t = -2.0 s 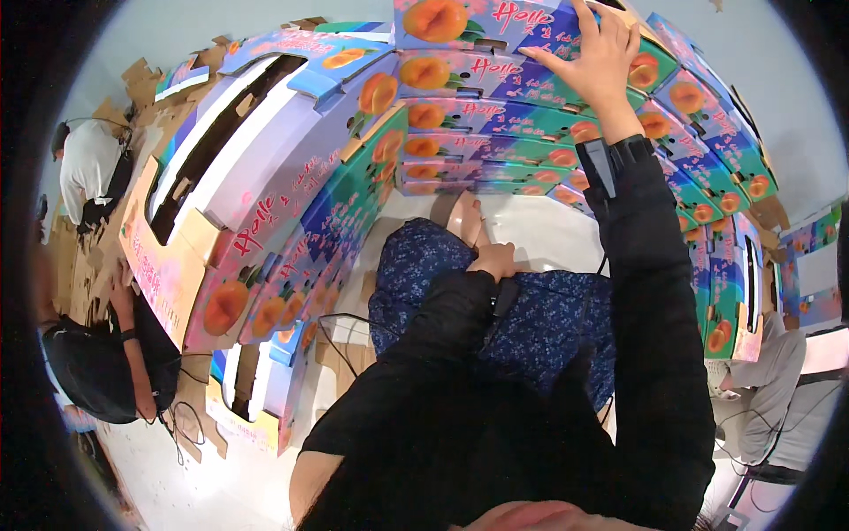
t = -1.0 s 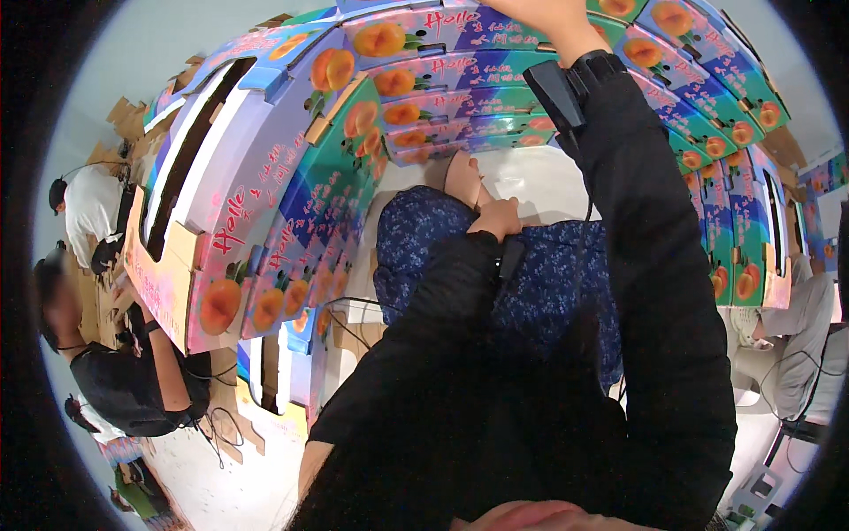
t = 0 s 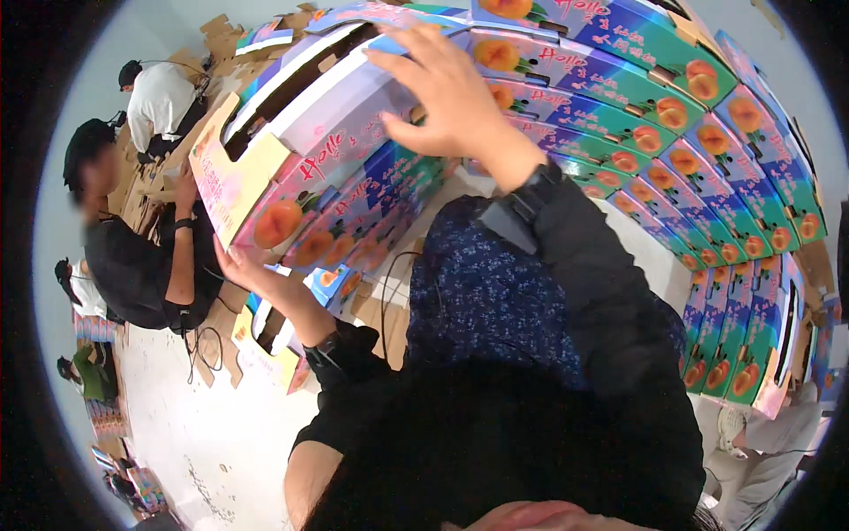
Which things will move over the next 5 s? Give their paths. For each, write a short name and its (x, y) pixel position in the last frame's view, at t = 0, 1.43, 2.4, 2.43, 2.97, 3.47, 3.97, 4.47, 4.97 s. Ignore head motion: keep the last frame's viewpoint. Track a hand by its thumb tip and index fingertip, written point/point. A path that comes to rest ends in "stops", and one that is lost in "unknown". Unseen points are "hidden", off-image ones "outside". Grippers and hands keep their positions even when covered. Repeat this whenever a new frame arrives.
colorful cardboard peach box: (318, 126) (333, 184) (362, 189) (362, 191) (445, 227) (520, 206) (583, 216) (629, 213) (805, 362)
left hand: (231, 249)/(220, 234) (195, 292)/(216, 261) (233, 279)/(262, 249) (235, 279)/(264, 250) (289, 263)/(313, 238) (402, 265)/(411, 235) (486, 253)/(507, 224) (546, 290)/(553, 266) (589, 278)/(603, 271)
right hand: (386, 112)/(375, 54) (413, 173)/(451, 123) (460, 315)/(470, 223) (468, 314)/(475, 222) (577, 326)/(554, 241) (624, 395)/(663, 302) (667, 395)/(685, 332) (638, 361)/(629, 347) (732, 431)/(740, 420)

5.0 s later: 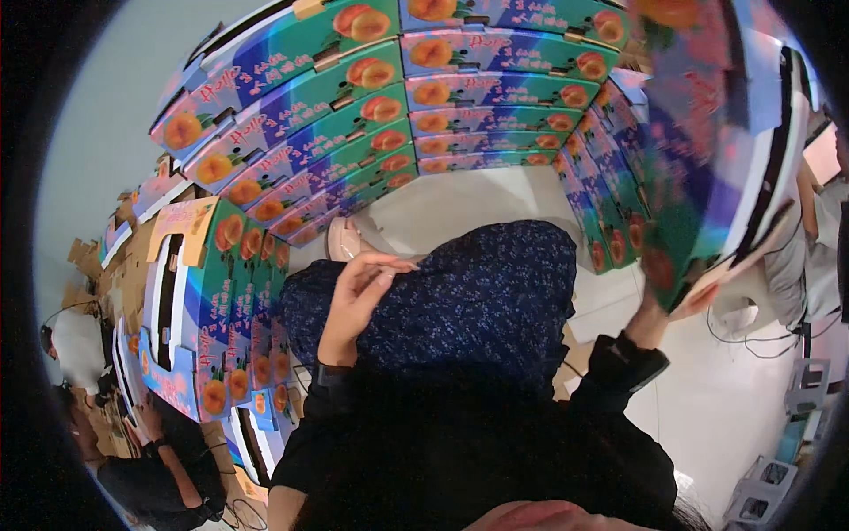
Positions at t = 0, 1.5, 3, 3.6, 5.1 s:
colorful cardboard peach box: (723, 146) (688, 135) stops
colorful cardboard peach box: (256, 442) (256, 442) (196, 504) (98, 407) (145, 305)
left hand: (390, 276)/(398, 260) (338, 349)/(343, 355) (203, 449)/(198, 495) (107, 356)/(75, 369) (208, 392)/(187, 343)
right hand: (698, 271)/(701, 251) (434, 261)/(423, 248) (423, 265)/(423, 255) (424, 268)/(423, 255) (378, 194)/(367, 185)

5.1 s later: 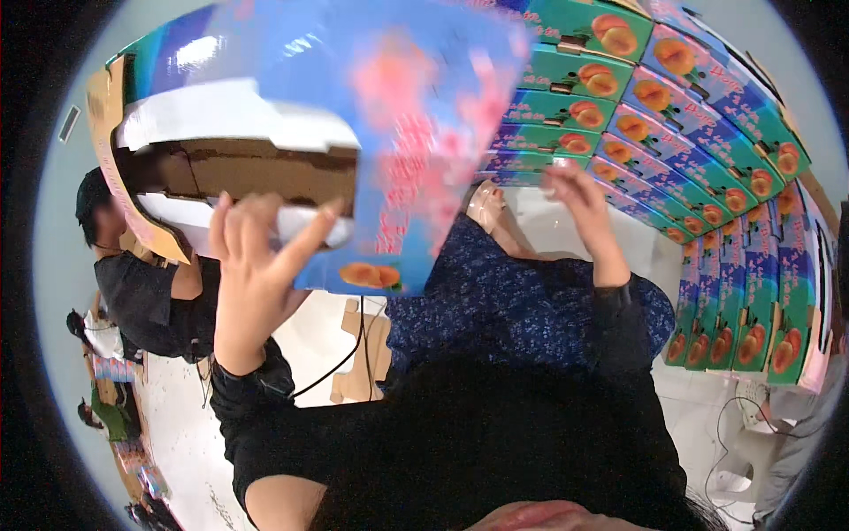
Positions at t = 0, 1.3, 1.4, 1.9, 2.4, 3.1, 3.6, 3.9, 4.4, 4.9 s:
colorful cardboard peach box: (299, 146) (270, 194) (263, 195) (275, 166) (291, 159) (290, 163) (284, 160) (281, 154) stops
left hand: (306, 262)/(329, 206) (256, 350)/(221, 330) (270, 331)/(220, 322) (236, 254)/(195, 256) (253, 276)/(255, 252) (261, 290)/(266, 268) (247, 260)/(249, 254) (257, 252)/(247, 249) (303, 262)/(296, 260) (294, 256)/(280, 259)
right hand: (557, 186)/(550, 173) (273, 287)/(333, 220) (272, 294)/(325, 233) (286, 275)/(303, 206) (406, 128)/(422, 107) (404, 112)/(422, 91) (390, 126)/(414, 87) (378, 133)/(396, 95) (497, 227)/(499, 213) (522, 256)/(525, 247)

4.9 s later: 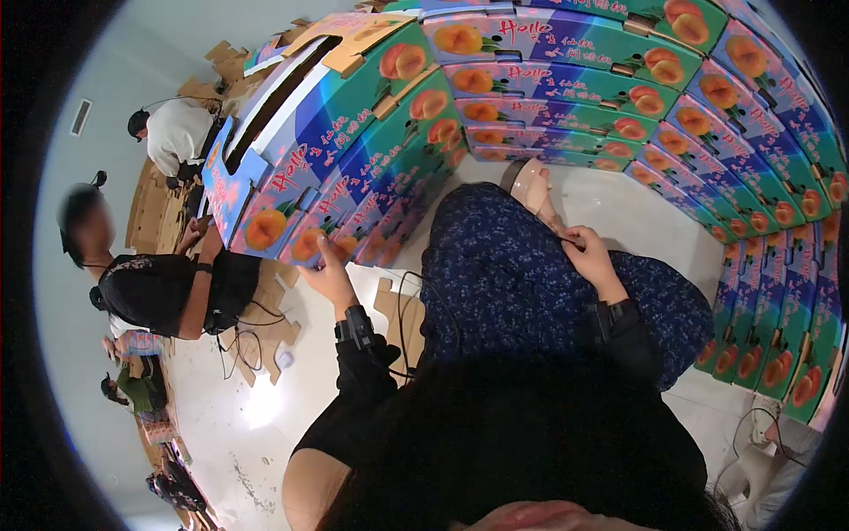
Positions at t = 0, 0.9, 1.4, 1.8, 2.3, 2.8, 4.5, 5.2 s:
left hand: (320, 237)/(306, 239) (345, 234)/(309, 234) (310, 242)/(309, 239) (335, 239)/(318, 236) (353, 245)/(331, 244) (358, 253)/(334, 253) (358, 250)/(331, 253) (363, 245)/(343, 237)
right hand: (565, 242)/(568, 233) (557, 251)/(561, 241) (556, 253)/(561, 244) (556, 250)/(559, 238) (474, 146)/(462, 155) (463, 144)/(456, 156) (441, 140)/(458, 150) (440, 142)/(452, 144)

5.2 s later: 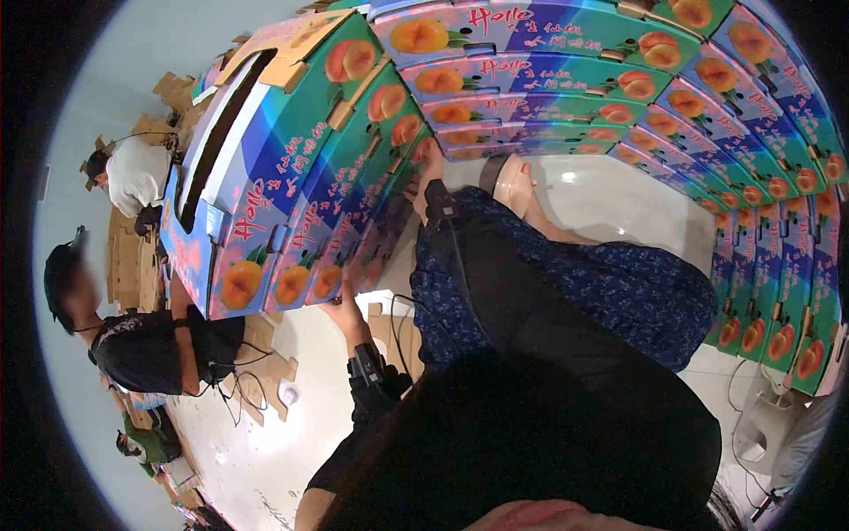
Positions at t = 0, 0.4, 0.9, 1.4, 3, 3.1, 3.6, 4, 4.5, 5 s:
colorful cardboard peach box: hidden hidden hidden hidden (318, 371) (318, 371) (318, 371) (318, 371) (305, 350) (321, 352)
left hand: (346, 272)/(323, 266) (344, 269)/(318, 268) (351, 274)/(313, 280) (361, 281)/(330, 276) (590, 295)/(595, 243) (631, 319)/(643, 266) (525, 310)/(522, 290) (341, 314)/(306, 315) (344, 327)/(306, 328) (358, 342)/(317, 338)
right hand: (411, 146)/(423, 145) (411, 150)/(421, 147) (409, 156)/(423, 144) (388, 166)/(390, 168) (619, 268)/(596, 236) (643, 277)/(616, 241) (603, 312)/(537, 316) (585, 282)/(546, 285) (578, 287)/(547, 289) (574, 282)/(545, 285)

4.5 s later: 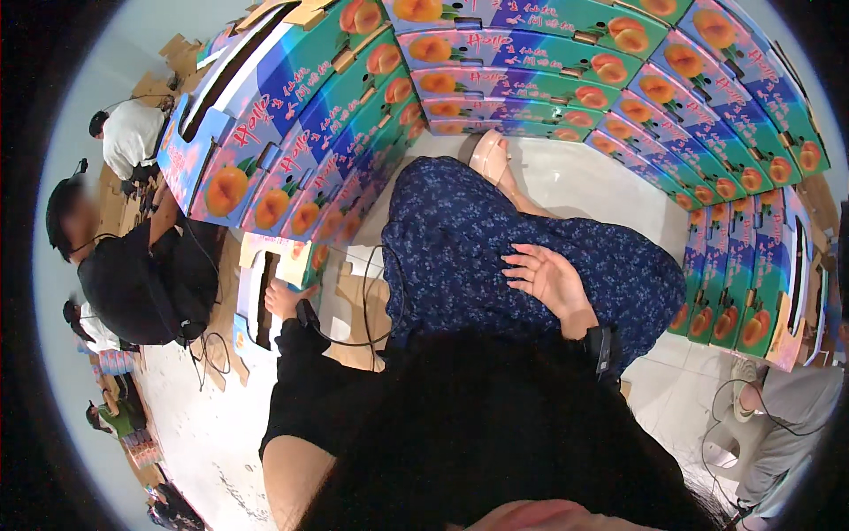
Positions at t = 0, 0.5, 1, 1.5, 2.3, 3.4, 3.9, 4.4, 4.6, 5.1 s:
colorful cardboard peach box: (272, 292) (287, 297) (245, 327) (131, 352) (431, 151) (634, 175) (649, 196) (668, 207) (718, 224) (830, 331)
left hand: (314, 287)/(277, 284) (326, 304)/(286, 296) (291, 298)/(252, 319) (196, 293)/(165, 357) (307, 207)/(296, 156) (463, 246)/(394, 105) (515, 208)/(502, 120) (543, 178)/(531, 137) (594, 177)/(582, 115) (554, 244)/(573, 215)
right hand: (545, 245)/(515, 247) (542, 242)/(513, 244) (540, 242)/(513, 246) (537, 240)/(509, 241) (653, 317)/(644, 134) (686, 325)/(679, 301) (693, 348)/(690, 322) (675, 367)/(692, 358) (707, 401)/(727, 395) (791, 432)/(800, 403)

